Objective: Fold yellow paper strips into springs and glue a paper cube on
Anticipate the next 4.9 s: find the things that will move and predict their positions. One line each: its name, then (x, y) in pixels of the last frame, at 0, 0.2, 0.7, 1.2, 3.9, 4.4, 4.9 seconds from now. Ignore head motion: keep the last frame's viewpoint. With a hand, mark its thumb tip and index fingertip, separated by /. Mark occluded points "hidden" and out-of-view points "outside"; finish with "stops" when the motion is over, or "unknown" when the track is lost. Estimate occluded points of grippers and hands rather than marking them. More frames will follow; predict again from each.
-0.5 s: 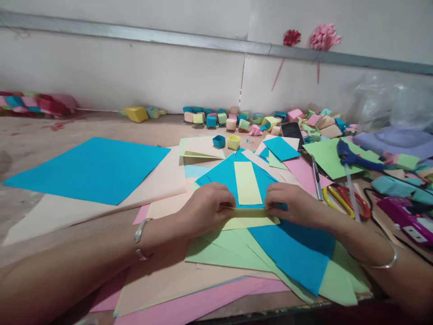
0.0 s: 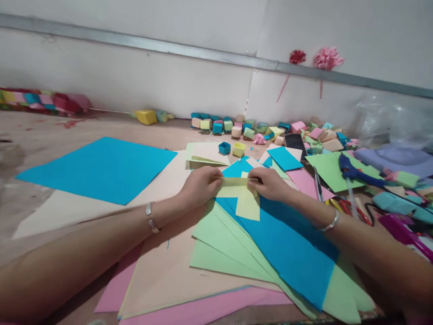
folded yellow paper strip: (235, 186) (233, 189) (237, 195) (240, 195) (237, 197) stops
left hand: (220, 181)/(223, 183) (219, 185)/(221, 187) (218, 190)/(223, 192) (221, 192)/(222, 197) (208, 197)/(214, 208) (211, 197)/(213, 208) (204, 197)/(210, 207)
right hand: (252, 182)/(254, 186) (248, 187)/(249, 190) (251, 190)/(251, 193) (258, 191)/(253, 195) (259, 197)/(255, 202) stops

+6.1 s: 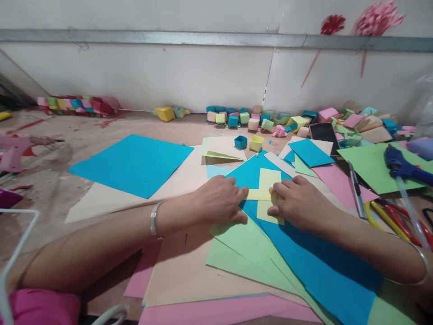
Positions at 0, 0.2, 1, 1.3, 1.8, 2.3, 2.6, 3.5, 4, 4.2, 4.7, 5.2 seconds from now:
folded yellow paper strip: (257, 194) (258, 193) (258, 195) (258, 196) (251, 197) (255, 197) (255, 196) (263, 177) (245, 187) (246, 185) (249, 186) (254, 177)
flat wide yellow paper strip: (270, 196) (276, 195) (286, 193) (285, 187) (285, 187) (285, 187) (333, 198) (333, 206) stops
left hand: (247, 222)/(237, 199) (246, 223)/(232, 197) (259, 235)/(258, 197) (259, 236)/(256, 198) (245, 225)/(217, 214) (257, 248)/(253, 203) (248, 220)/(245, 205) (254, 207)/(250, 207) (251, 199)/(255, 198) (243, 203)/(257, 196) (239, 189)/(243, 180) (241, 190)/(247, 184)
right hand: (267, 207)/(277, 202) (271, 205)/(284, 205) (298, 201)/(297, 210) (277, 203)/(276, 207) (275, 204)/(278, 210) (283, 205)/(278, 209) (311, 211)/(305, 219) (272, 194)/(269, 192) (267, 224)/(252, 231) (274, 206)/(261, 212) (265, 214)/(251, 213) (275, 204)/(260, 197)

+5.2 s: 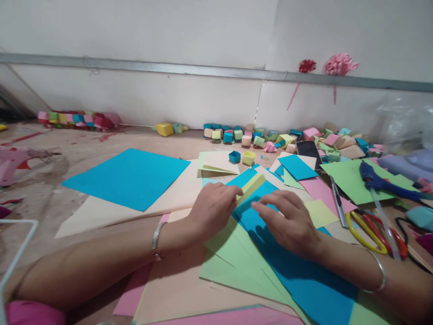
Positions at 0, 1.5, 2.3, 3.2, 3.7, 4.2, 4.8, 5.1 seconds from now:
folded yellow paper strip: (248, 190) (247, 201) (248, 202) (250, 201) (250, 202) (250, 202) (251, 200) (253, 208)
left hand: (235, 202)/(241, 197) (233, 201)/(222, 207) (233, 203)/(221, 208) (232, 202)/(224, 205) (240, 214)/(245, 212) (219, 214)/(218, 222) (253, 238)/(255, 218) (254, 236)/(247, 223)
right hand: (266, 215)/(252, 208) (262, 206)/(270, 210) (267, 207)/(273, 209) (274, 215)/(272, 221) (265, 217)/(255, 212) (285, 223)/(283, 230) (278, 223)/(275, 231) (279, 204)/(262, 195)

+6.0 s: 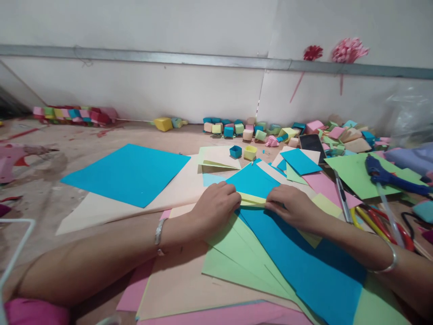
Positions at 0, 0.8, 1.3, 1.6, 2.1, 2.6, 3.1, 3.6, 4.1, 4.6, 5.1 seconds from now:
folded yellow paper strip: (253, 201) (254, 206) (253, 208) (255, 209) (254, 209) (255, 209) (254, 208) (258, 210) (258, 209) (256, 205) (257, 199)
left hand: (238, 201)/(234, 207) (238, 201)/(238, 206) (240, 204)/(237, 208) (241, 205)/(237, 208) (240, 204)/(237, 208) (237, 204)/(232, 206) (240, 211)/(245, 211) (227, 218)/(225, 224) (240, 215)/(237, 216) (239, 202)/(234, 207) (242, 198)/(238, 206)
right hand: (266, 203)/(270, 209) (267, 207)/(275, 214) (264, 214)/(269, 219) (268, 211)/(275, 220) (268, 211)/(282, 220) (275, 212)/(285, 215) (267, 220)/(257, 219) (300, 226)/(300, 236) (285, 216)/(283, 224) (277, 204)/(278, 215) (273, 191)/(277, 199)

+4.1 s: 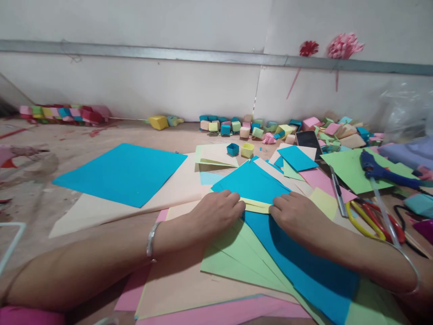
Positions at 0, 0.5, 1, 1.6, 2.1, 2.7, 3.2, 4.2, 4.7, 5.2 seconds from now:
folded yellow paper strip: (256, 206) (253, 202) (254, 196) (256, 196) (257, 203) (257, 200) (250, 191) (247, 194) (249, 200) (249, 198)
left hand: (237, 213)/(234, 213) (236, 199)/(231, 204) (239, 196)/(235, 203) (240, 197)/(236, 205) (247, 206)/(240, 210) (245, 199)/(242, 205) (228, 193)/(231, 194) (231, 191)/(229, 194) (232, 200)/(231, 201) (242, 202)/(239, 203)
right hand: (282, 212)/(280, 220) (274, 201)/(275, 211) (269, 188)/(274, 196) (270, 188)/(272, 192) (273, 189)/(275, 198) (274, 191)/(277, 199) (270, 189)/(266, 190) (262, 191)/(263, 191) (266, 199)/(267, 197) (268, 193)/(268, 201)

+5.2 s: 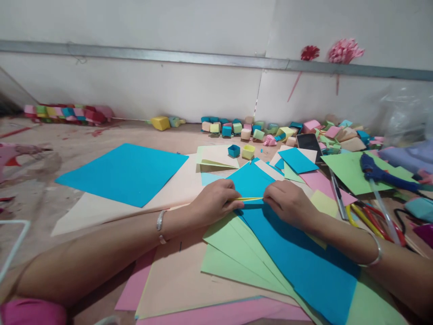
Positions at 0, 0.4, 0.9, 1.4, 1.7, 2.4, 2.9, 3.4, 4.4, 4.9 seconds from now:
folded yellow paper strip: (250, 200) (250, 199) (252, 212) (252, 195) (252, 192) (252, 201) (252, 184) (249, 181) (253, 169) (244, 175)
left hand: (243, 204)/(239, 204) (243, 202)/(243, 201) (248, 210)/(240, 214) (243, 198)/(235, 202) (241, 195)/(233, 201) (243, 199)/(242, 199) (228, 182)/(231, 182) (227, 178)/(234, 176) (266, 194)/(265, 205) (264, 197)/(260, 202)
right hand: (268, 195)/(269, 203) (266, 198)/(258, 199) (255, 213)/(259, 215) (266, 194)/(267, 197) (269, 190)/(267, 194) (262, 197)/(257, 192) (276, 181)/(274, 188) (267, 186)/(274, 190) (262, 196)/(260, 214) (255, 205)/(265, 222)

